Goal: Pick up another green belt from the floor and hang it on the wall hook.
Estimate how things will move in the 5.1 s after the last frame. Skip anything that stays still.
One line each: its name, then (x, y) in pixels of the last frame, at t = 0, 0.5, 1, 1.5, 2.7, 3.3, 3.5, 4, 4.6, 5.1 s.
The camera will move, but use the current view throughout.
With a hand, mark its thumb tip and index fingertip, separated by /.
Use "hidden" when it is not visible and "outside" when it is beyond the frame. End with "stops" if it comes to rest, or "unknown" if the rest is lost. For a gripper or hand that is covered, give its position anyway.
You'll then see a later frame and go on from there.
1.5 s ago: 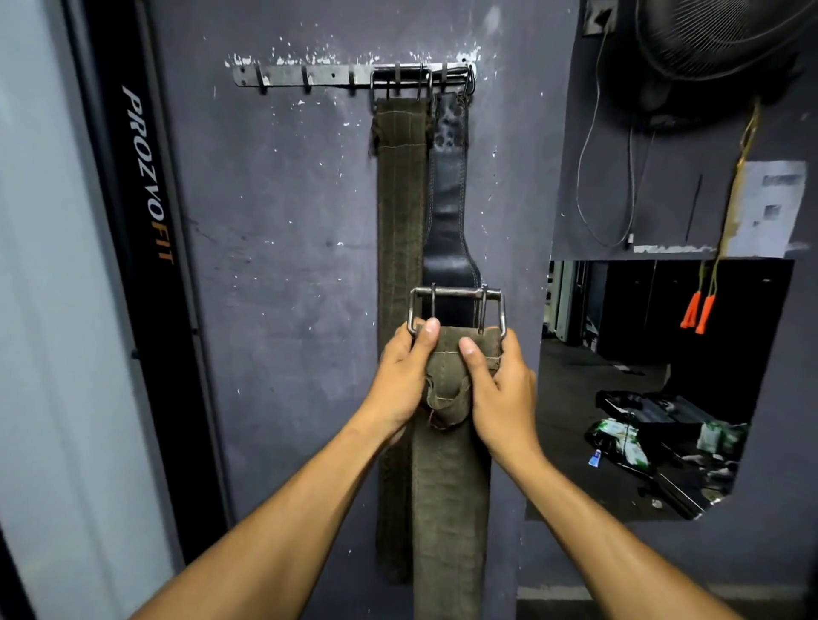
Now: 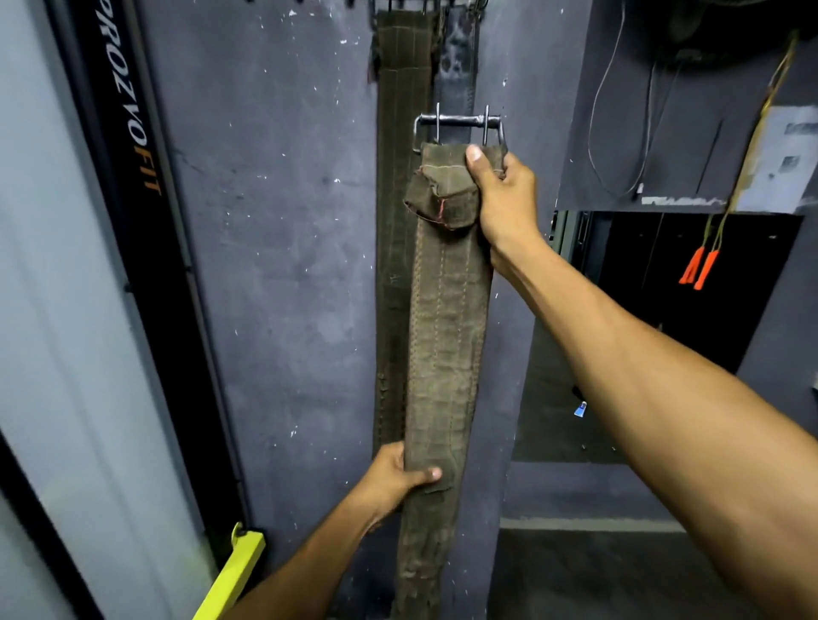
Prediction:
olive green canvas lifting belt: (444, 377) (449, 402) (450, 415) (439, 385) (427, 400) (393, 306) (382, 243) (379, 202) (398, 207) (378, 217)
left hand: (441, 471)/(441, 450) (457, 385)/(450, 369) (441, 230)/(451, 245) (434, 172)/(445, 186) (437, 225)/(442, 239) (356, 105)/(342, 93) (334, 25)/(320, 9) outside (333, 9)/outside (326, 19)/outside
right hand: (468, 150)/(464, 164) (471, 196)/(466, 211) (454, 321)/(448, 311) (435, 424)/(432, 408) (471, 211)/(450, 226) (381, 105)/(406, 78) (359, 25)/outside outside outside outside

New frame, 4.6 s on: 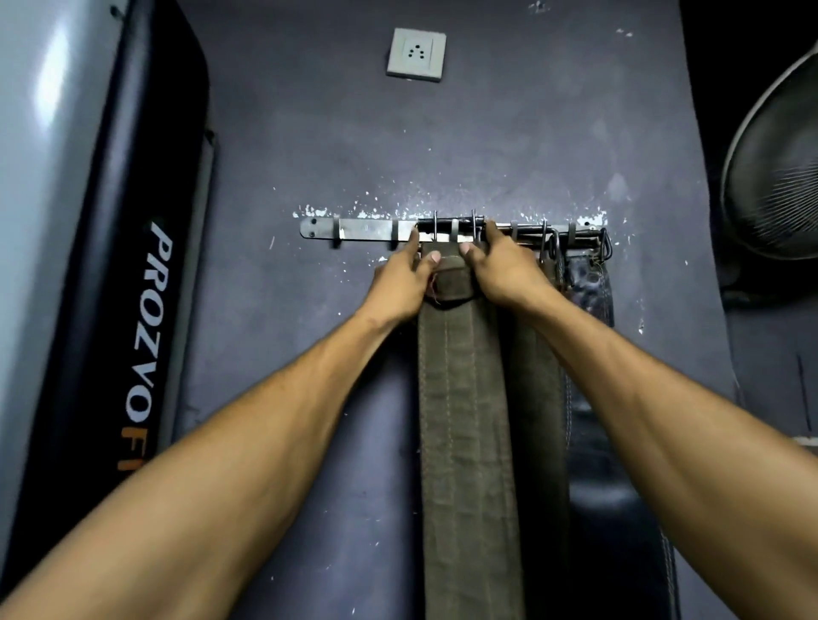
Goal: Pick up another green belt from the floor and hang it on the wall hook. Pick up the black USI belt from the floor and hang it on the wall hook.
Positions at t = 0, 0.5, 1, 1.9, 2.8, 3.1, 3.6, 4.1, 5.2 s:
olive green canvas lifting belt: (468, 460) (440, 475) (442, 479) (453, 547) (449, 536) (447, 549) outside stops
left hand: (438, 256)/(417, 234) (426, 265)/(413, 240) (436, 330)/(439, 359) (450, 498)/(476, 506) outside outside unknown
right hand: (463, 243)/(485, 227) (465, 248)/(489, 220) (466, 336)/(463, 370) (497, 492)/(472, 495) outside outside unknown

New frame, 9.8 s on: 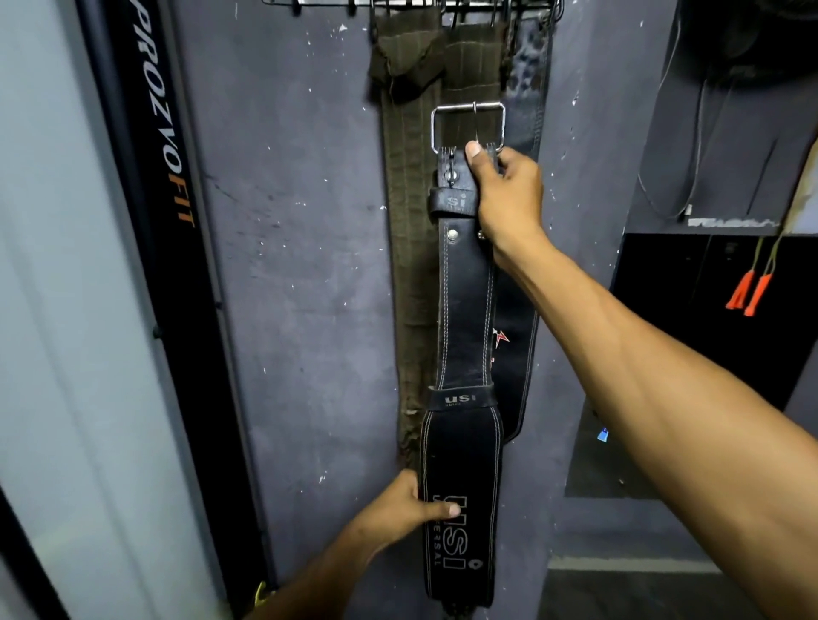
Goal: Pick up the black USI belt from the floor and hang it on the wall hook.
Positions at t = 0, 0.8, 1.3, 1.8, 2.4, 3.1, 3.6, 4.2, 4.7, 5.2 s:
black leather USI lifting belt: (461, 435) (432, 454) (441, 459) (421, 460) (414, 440) (418, 436) (367, 366) (346, 253) (370, 273) (373, 285)
left hand: (462, 509)/(443, 482) (435, 240)/(443, 234) (434, 230)/(446, 245) (418, 218)/(434, 238) (387, 186)/(418, 199) (414, 190)/(432, 201) (352, 139)/(371, 157) (331, 8)/outside (335, 116)/(355, 141) (335, 125)/(353, 153)
right hand: (467, 143)/(471, 186) (453, 214)/(464, 210) (453, 306)/(463, 299) (417, 429)/(419, 402) (415, 516)/(415, 485) (462, 201)/(464, 177) (397, 61)/(387, 110) outside (347, 68)/(361, 54) (345, 116)/(350, 149)

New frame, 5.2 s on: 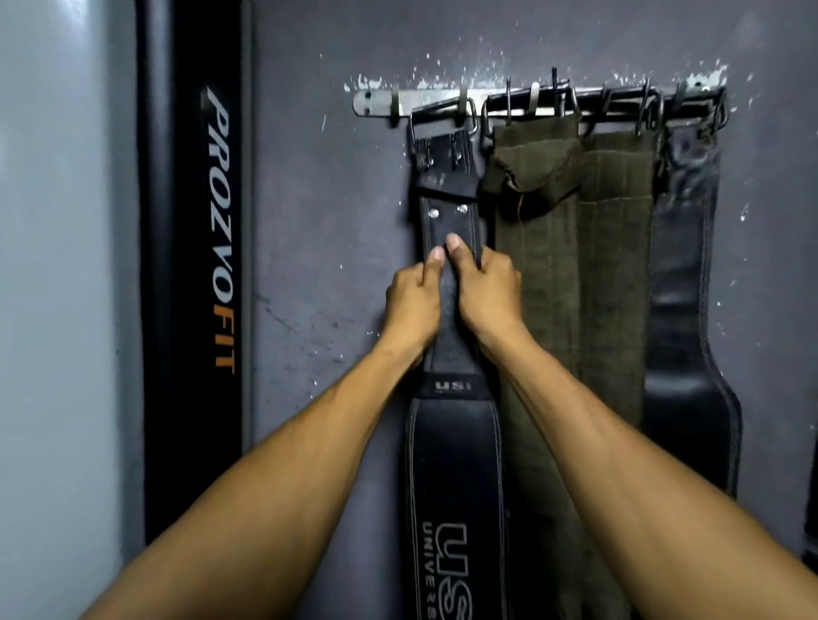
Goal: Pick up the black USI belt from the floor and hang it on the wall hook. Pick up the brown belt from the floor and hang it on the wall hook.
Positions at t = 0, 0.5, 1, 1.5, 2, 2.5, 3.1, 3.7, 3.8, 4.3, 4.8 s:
black leather USI lifting belt: (455, 441) (449, 456) (459, 484) (483, 522) outside (584, 576) stops
left hand: (440, 244)/(449, 275) (433, 410)/(436, 401) (435, 514)/(422, 500) outside outside outside outside outside outside outside outside
right hand: (452, 233)/(450, 271) (454, 430)/(448, 415) (461, 544)/(457, 516) outside/(474, 618) outside outside outside outside outside outside outside

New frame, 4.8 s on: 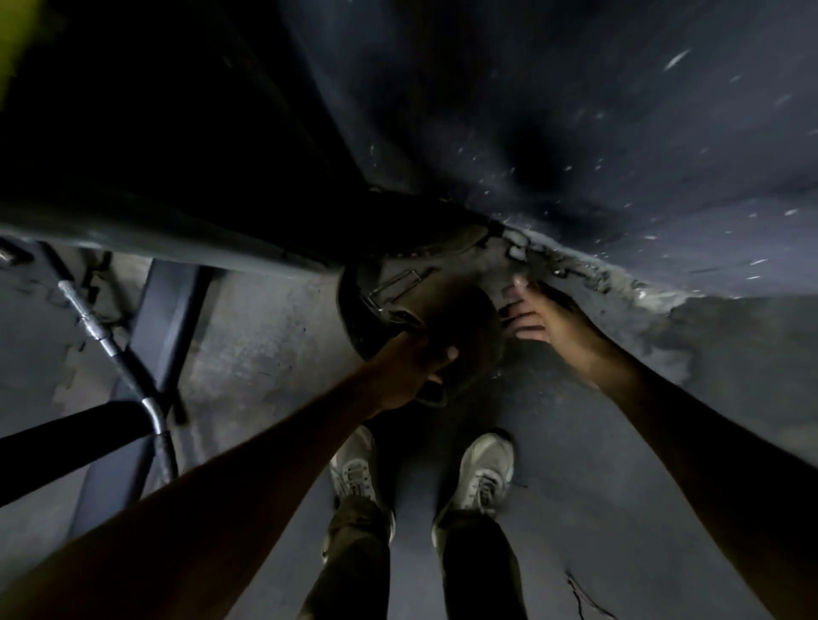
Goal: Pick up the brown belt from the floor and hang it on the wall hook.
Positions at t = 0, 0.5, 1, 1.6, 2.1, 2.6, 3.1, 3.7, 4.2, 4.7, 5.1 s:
brown lifting belt: (428, 320) outside hidden hidden hidden hidden hidden hidden hidden hidden hidden
left hand: (454, 351)/(460, 340) outside unknown
right hand: (514, 281)/(499, 297) (768, 305)/(689, 256) unknown

